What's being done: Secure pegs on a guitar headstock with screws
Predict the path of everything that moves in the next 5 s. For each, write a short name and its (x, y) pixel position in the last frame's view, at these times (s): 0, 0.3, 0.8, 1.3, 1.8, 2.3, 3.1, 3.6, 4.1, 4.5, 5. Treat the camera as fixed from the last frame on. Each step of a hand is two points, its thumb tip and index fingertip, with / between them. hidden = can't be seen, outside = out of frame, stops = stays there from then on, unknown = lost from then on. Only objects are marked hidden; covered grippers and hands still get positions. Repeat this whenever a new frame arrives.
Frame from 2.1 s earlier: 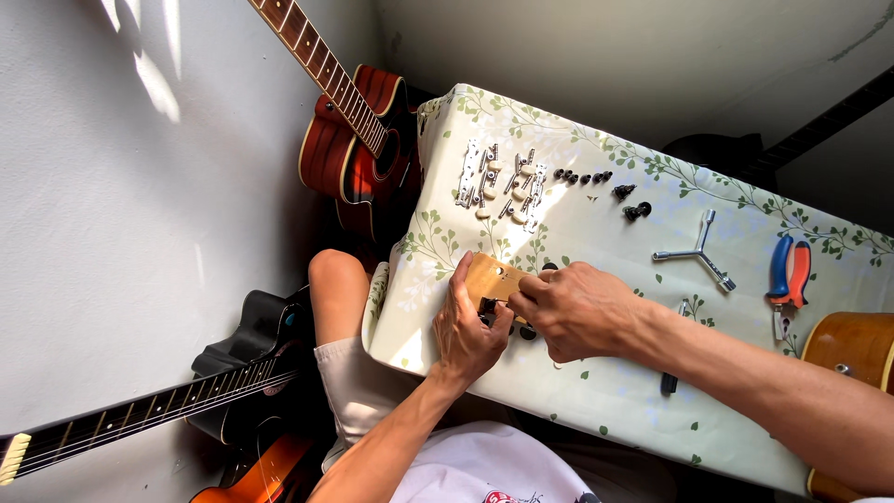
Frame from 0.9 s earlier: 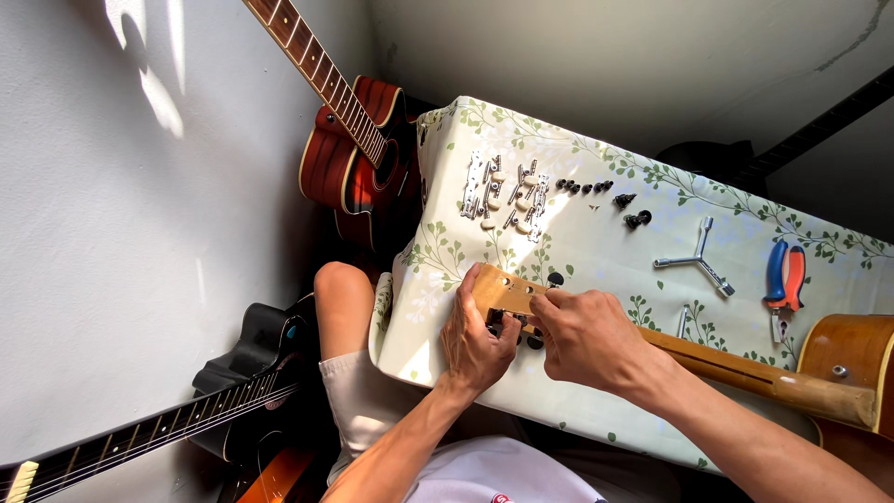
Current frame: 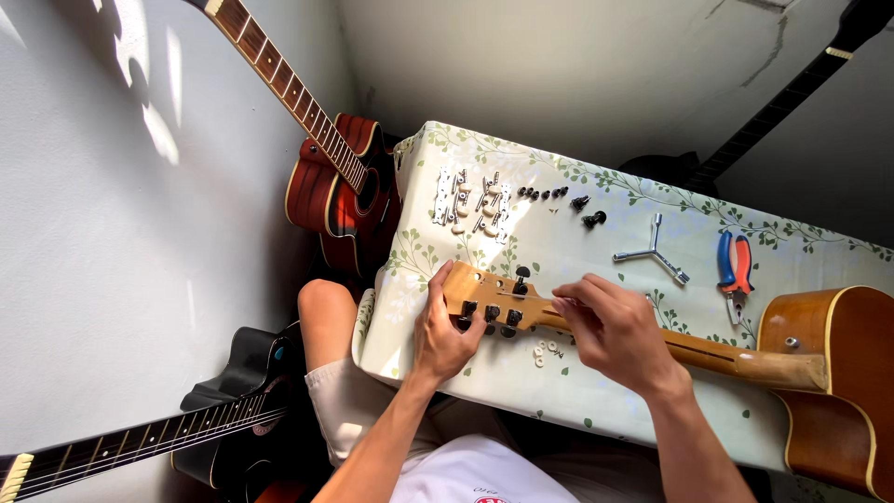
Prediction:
small red-handled screwdriver: (553, 300) (597, 360) (608, 373) (610, 374) (613, 372) (617, 373) (620, 370) (618, 370) (649, 286) (589, 348) (579, 366)
left hand: (477, 316)/(451, 260) (478, 326)/(450, 269) (481, 331)/(465, 300) (482, 331)/(463, 325) (497, 341)/(466, 322) (493, 339)/(466, 322) (473, 297)/(451, 267) (496, 283)/(472, 270) (491, 274)/(477, 276) (474, 282)/(464, 261) (452, 280)/(440, 261)
right hand: (558, 306)/(551, 308) (610, 370)/(603, 359) (619, 380)/(612, 372) (622, 381)/(612, 374) (623, 378)/(613, 371) (630, 380)/(617, 368) (619, 375)/(608, 367) (614, 374)/(609, 377) (642, 276)/(632, 278) (592, 348)/(585, 342) (572, 361)/(568, 356)

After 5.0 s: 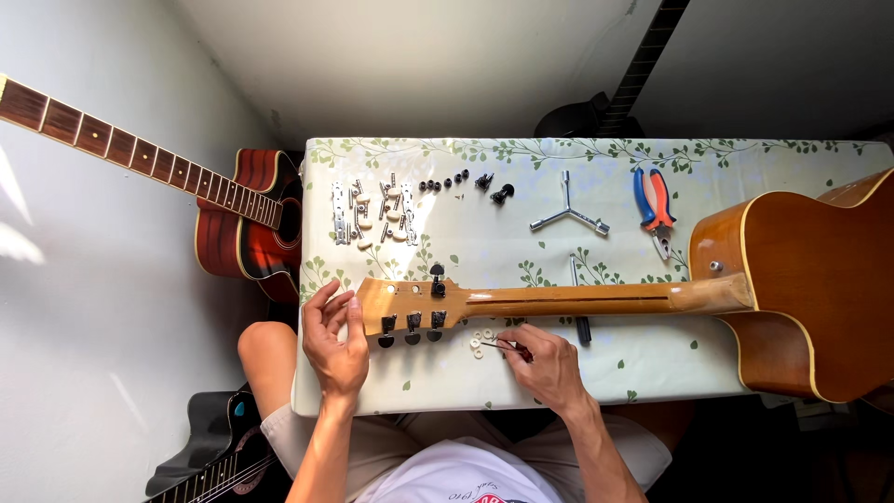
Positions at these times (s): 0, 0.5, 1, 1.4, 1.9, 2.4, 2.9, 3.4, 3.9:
small red-handled screwdriver: (511, 348) (524, 380) (529, 388) (524, 389) (506, 363) (494, 371) (491, 366) (518, 369) (494, 318)
tiny metal screw: hidden (482, 362) (467, 352) (455, 343) (441, 333) (446, 349) (447, 346) (458, 376) (456, 331)
left hand: (355, 302)/(339, 287) (470, 370)/(477, 358) (483, 377)/(487, 379) (480, 384)/(481, 389) (426, 341)/(432, 343) (437, 349)/(441, 348) (441, 347)/(441, 347) (452, 376)/(453, 374) (452, 333)/(454, 333)
right hand: (504, 345)/(499, 341) (493, 365)/(485, 359) (492, 383)/(485, 375) (488, 388)/(485, 382) (516, 377)/(505, 361) (506, 381)/(495, 372) (500, 380)/(493, 369) (524, 376)/(539, 356) (490, 320)/(502, 289)

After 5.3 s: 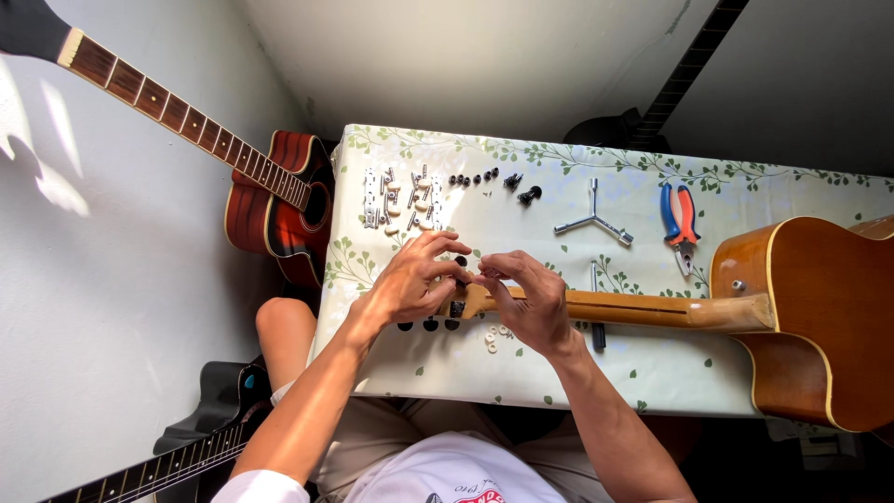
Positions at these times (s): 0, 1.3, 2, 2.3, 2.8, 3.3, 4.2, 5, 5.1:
left hand: (452, 278)/(462, 284) (460, 263)/(464, 253) (462, 275)/(470, 264) (473, 283)/(471, 282) (468, 285)/(467, 285) (464, 283)/(467, 286) (460, 282)/(464, 283) (460, 290)/(438, 283) (456, 290)/(438, 282)
right hand: (484, 277)/(479, 261) (483, 282)/(475, 270) (481, 278)/(476, 271) (462, 270)/(499, 284) (485, 280)/(493, 280) (495, 280)/(492, 283) (482, 286)/(496, 288) (497, 299)/(494, 293) (497, 296)/(494, 291)

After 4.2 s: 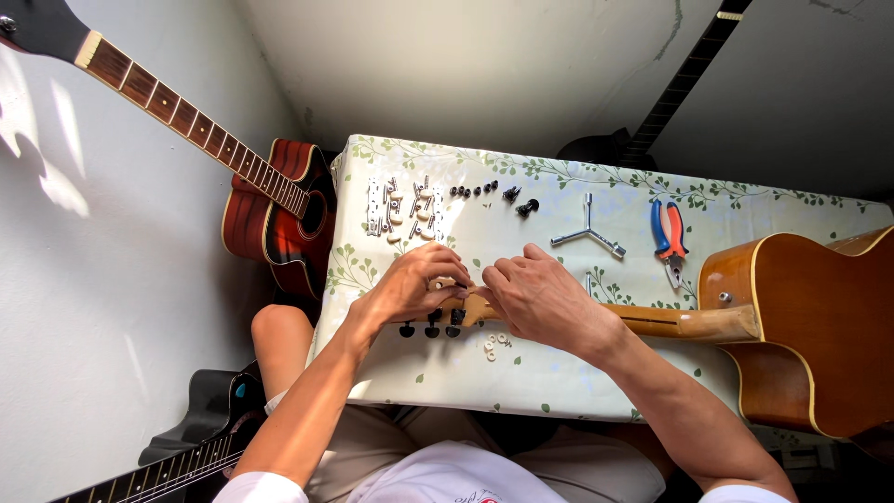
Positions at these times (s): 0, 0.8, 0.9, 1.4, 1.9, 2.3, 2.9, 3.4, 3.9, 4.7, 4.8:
left hand: (463, 290)/(466, 291) (462, 298)/(439, 291) (458, 298)/(440, 290) (458, 297)/(441, 290) (459, 295)/(441, 293) (459, 296)/(440, 293) stops
right hand: (487, 293)/(500, 295) (498, 307)/(496, 301) (499, 304)/(496, 299) (501, 300)/(501, 291) (497, 307)/(492, 305) (488, 293)/(493, 292) (502, 311)/(495, 305) (506, 310)/(493, 298) (504, 302)/(491, 296) (488, 299)/(492, 291) (488, 299)/(494, 289)

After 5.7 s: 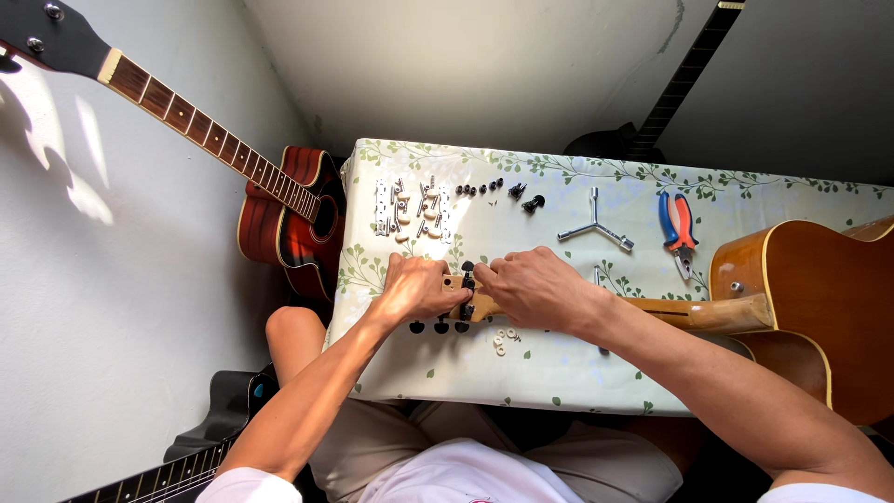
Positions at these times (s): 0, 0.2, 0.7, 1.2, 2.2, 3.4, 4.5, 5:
small red-handled screwdriver: hidden hidden hidden hidden (573, 341) (586, 337) hidden (449, 273)
black tuning peg: (532, 204) (532, 204) (532, 204) (532, 204) (532, 204) (538, 203) (480, 287) (449, 270)
left hand: (472, 295)/(442, 288) (470, 294)/(443, 286) (471, 294)/(443, 287) (472, 296)/(443, 289) (519, 345)/(517, 343) (536, 200)/(528, 199) (440, 300)/(440, 293) (387, 296)/(388, 293)
right hand: (494, 294)/(496, 284) (494, 291)/(498, 283) (496, 297)/(496, 291) (497, 291)/(493, 290) (572, 353)/(568, 347) (581, 347)/(575, 350) (480, 307)/(482, 293) (451, 281)/(453, 275)

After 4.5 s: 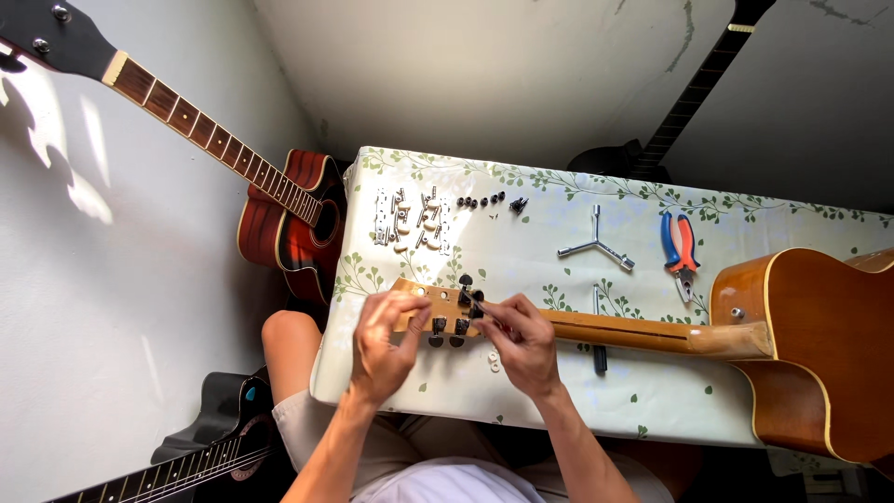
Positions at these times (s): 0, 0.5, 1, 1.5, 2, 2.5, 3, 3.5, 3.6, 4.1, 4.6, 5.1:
small red-handled screwdriver: hidden (446, 286) (450, 293) (556, 347) (523, 352) (518, 354) (524, 352) (524, 358) (527, 359) (535, 380) stops
black tuning peg: (476, 303) (446, 283) stops
left hand: (434, 316)/(435, 308) (382, 308)/(383, 304) (393, 299)/(382, 283) (423, 325)/(424, 319) (485, 371)/(490, 369) (485, 370)/(491, 367) (484, 371)/(490, 368) (491, 372)/(497, 369) (493, 368)/(497, 365) (494, 362)/(497, 370) (490, 358)/(492, 361) (490, 359)/(490, 361)
right hand: (476, 323)/(478, 310) (448, 295)/(450, 288) (448, 300)/(450, 290) (539, 344)/(536, 342) (514, 358)/(519, 351) (517, 357)/(519, 356) (525, 357)/(526, 355) (516, 362)/(522, 364) (511, 364)/(514, 363) (528, 387)/(518, 359) (532, 388)/(515, 364) (533, 384)/(523, 372)

